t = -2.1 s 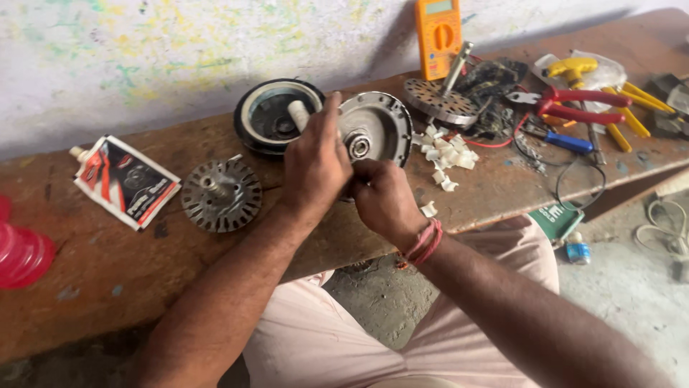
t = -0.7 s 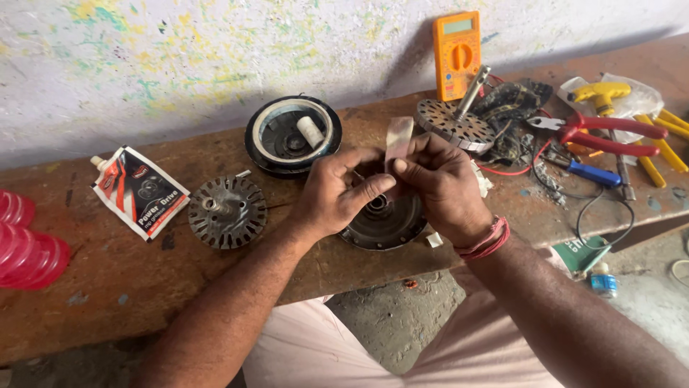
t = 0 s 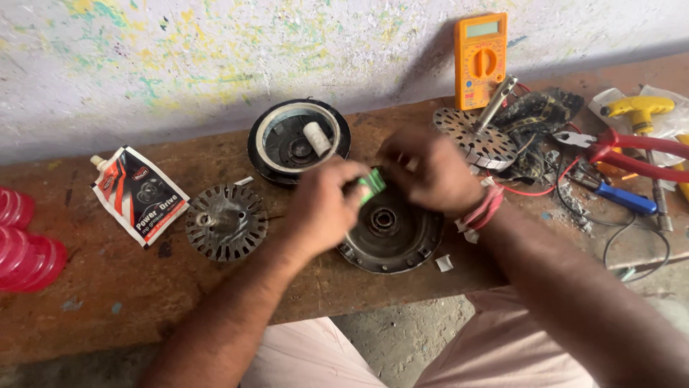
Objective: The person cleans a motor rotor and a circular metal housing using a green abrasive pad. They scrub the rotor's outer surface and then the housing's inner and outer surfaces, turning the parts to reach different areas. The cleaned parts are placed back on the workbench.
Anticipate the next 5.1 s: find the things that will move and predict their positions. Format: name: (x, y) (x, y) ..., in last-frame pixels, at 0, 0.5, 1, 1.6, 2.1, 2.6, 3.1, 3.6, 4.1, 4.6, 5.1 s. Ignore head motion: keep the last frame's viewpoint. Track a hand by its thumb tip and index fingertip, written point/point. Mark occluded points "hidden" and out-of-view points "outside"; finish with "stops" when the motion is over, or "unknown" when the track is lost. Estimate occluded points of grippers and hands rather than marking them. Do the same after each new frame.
green abrasive pad: (370, 184) hidden hidden (383, 191) (372, 195) (378, 195) (392, 193) (396, 195) (378, 202) (373, 202) (371, 206)
left hand: (366, 183)/(370, 163) (370, 206)/(373, 197) (370, 203)/(374, 188) (369, 214)/(360, 210) (367, 205)/(363, 197) (361, 211)/(366, 211) (402, 238)/(389, 191) (400, 253)/(378, 196) (396, 263)/(370, 201) (396, 262)/(359, 206) (392, 270)/(359, 213)
right hand: (393, 166)/(380, 152) (393, 180)/(388, 168) (394, 180)/(389, 169) (395, 178)/(391, 170) (397, 178)/(394, 169) (396, 177)/(393, 169) (397, 176)/(393, 170) stops

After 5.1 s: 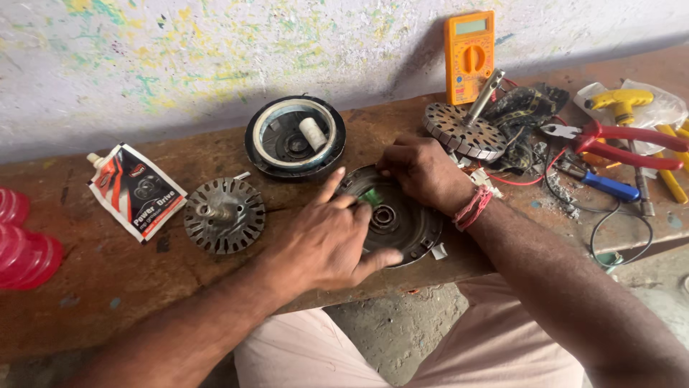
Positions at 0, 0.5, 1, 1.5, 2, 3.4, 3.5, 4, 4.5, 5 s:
left hand: (389, 259)/(357, 206) (393, 261)/(355, 206) (388, 265)/(349, 211) (394, 271)/(353, 211) (404, 273)/(358, 205) (407, 266)/(361, 203) (416, 257)/(372, 190) (398, 252)/(371, 203) (389, 227)/(371, 193) (344, 204)/(335, 188)
right hand: (390, 171)/(385, 166) (391, 170)/(385, 166) (390, 170)/(385, 165) (392, 169)/(385, 163) (391, 168)/(384, 162) (396, 164)/(387, 160) (394, 164)/(389, 161) (381, 181)/(369, 160) (385, 180)/(375, 161) (377, 180)/(376, 163)

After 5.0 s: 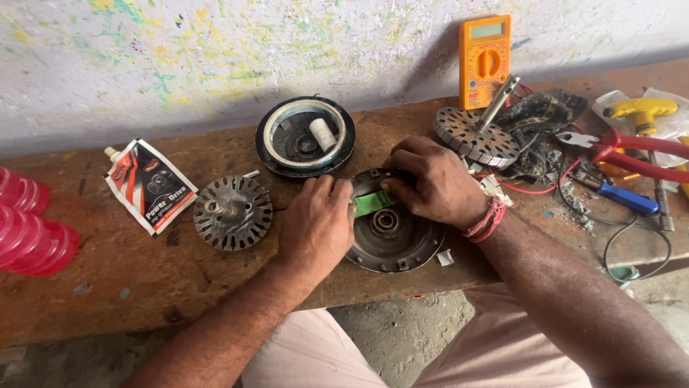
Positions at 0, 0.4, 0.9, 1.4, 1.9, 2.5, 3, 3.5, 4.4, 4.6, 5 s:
round gray metal housing cover: (388, 221) (391, 224) (391, 224) (358, 221) (350, 222) (379, 190) (385, 191) (379, 185) stops
green abrasive pad: (371, 203) (413, 145) (427, 141) (417, 183) (431, 210) hidden hidden (370, 202) (369, 207) (369, 208) hidden
left hand: (353, 208)/(345, 192) (397, 176)/(402, 161) (361, 191)/(340, 170) (369, 180)/(361, 157) (438, 147)/(422, 128) (452, 126)/(435, 120) (460, 137)/(444, 130) (446, 137)/(437, 134) (446, 136)/(424, 139) (448, 132)/(427, 137) (444, 129)/(420, 135)
right hand: (387, 185)/(387, 169) (411, 182)/(403, 155) (422, 155)/(428, 138) (427, 192)/(428, 180) (424, 222)/(431, 204) (430, 179)/(413, 165) (397, 207)/(382, 195) (383, 207)/(379, 202) (406, 205)/(391, 191) (380, 202)/(374, 198) (395, 201)/(386, 196)

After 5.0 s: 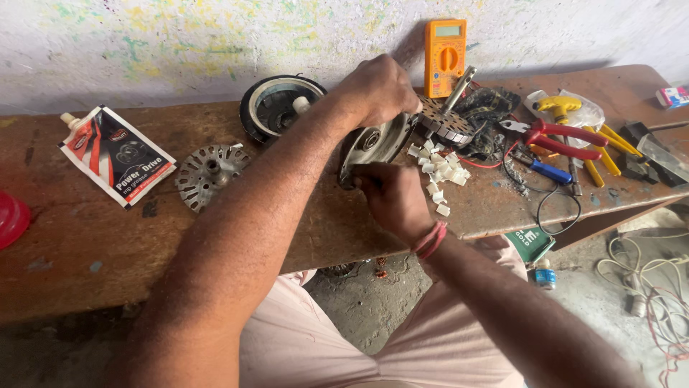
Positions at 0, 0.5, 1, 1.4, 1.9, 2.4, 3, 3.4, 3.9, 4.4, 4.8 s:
left hand: (415, 109)/(396, 113) (416, 112)/(400, 115) (416, 113)/(402, 115) (412, 111)/(400, 115) (413, 111)/(403, 115) (409, 107)/(403, 110) (413, 111)/(408, 113) (414, 112)/(406, 116) (413, 110)/(404, 115) (413, 110)/(403, 116) (417, 115)/(408, 120)
right hand: (371, 175)/(361, 171) (383, 172)/(367, 160) (392, 163)/(374, 158) (390, 165)/(380, 157) (387, 166)/(374, 159) (376, 168)/(358, 166) (382, 176)/(370, 166) (361, 185)/(355, 176) (361, 179)/(354, 171) (370, 175)/(362, 165) (399, 170)/(392, 153)

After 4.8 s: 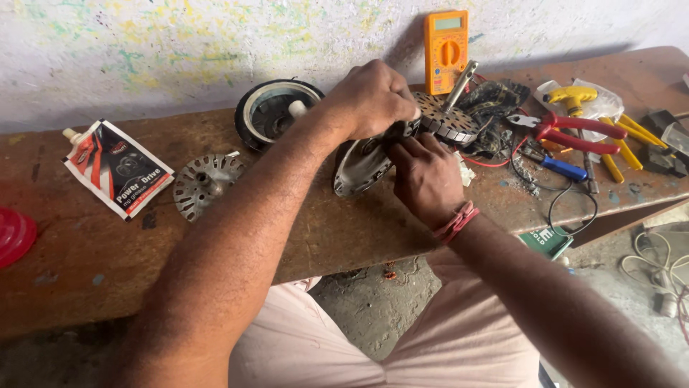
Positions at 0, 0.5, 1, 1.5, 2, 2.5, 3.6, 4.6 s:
round gray metal housing cover: (372, 153) (371, 156) (373, 153) (364, 166) (402, 185) (394, 168) (347, 168) (370, 160)
left hand: (414, 115)/(405, 120) (410, 116)/(401, 123) (414, 122)/(405, 123) (365, 135)/(369, 112) (401, 182)/(405, 166) (365, 163)/(382, 144) (371, 147)/(340, 106) (399, 115)/(390, 114)
right hand: (398, 173)/(389, 155) (398, 170)/(385, 151) (382, 181)/(370, 169) (493, 168)/(497, 161) (489, 171)/(492, 166) (492, 170)/(495, 164) (496, 171)/(500, 165) (385, 173)/(370, 155)

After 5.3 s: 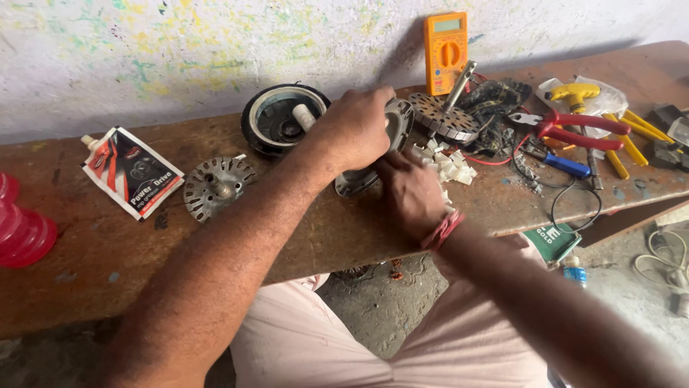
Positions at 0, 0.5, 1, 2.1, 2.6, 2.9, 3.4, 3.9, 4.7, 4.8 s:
left hand: (387, 129)/(391, 98) (378, 127)/(380, 91) (370, 125)/(372, 81) (377, 124)/(379, 95) (381, 125)/(381, 99) (383, 125)/(379, 101) (388, 125)/(378, 98) (382, 125)/(377, 98) stops
right hand: (386, 175)/(370, 162) (383, 174)/(372, 165) (393, 176)/(385, 158) (401, 163)/(388, 151) (403, 165)/(390, 151) (366, 183)/(360, 185) (371, 188)/(358, 181) (369, 184)/(360, 178) (394, 169)/(379, 158) (401, 167)/(385, 154)

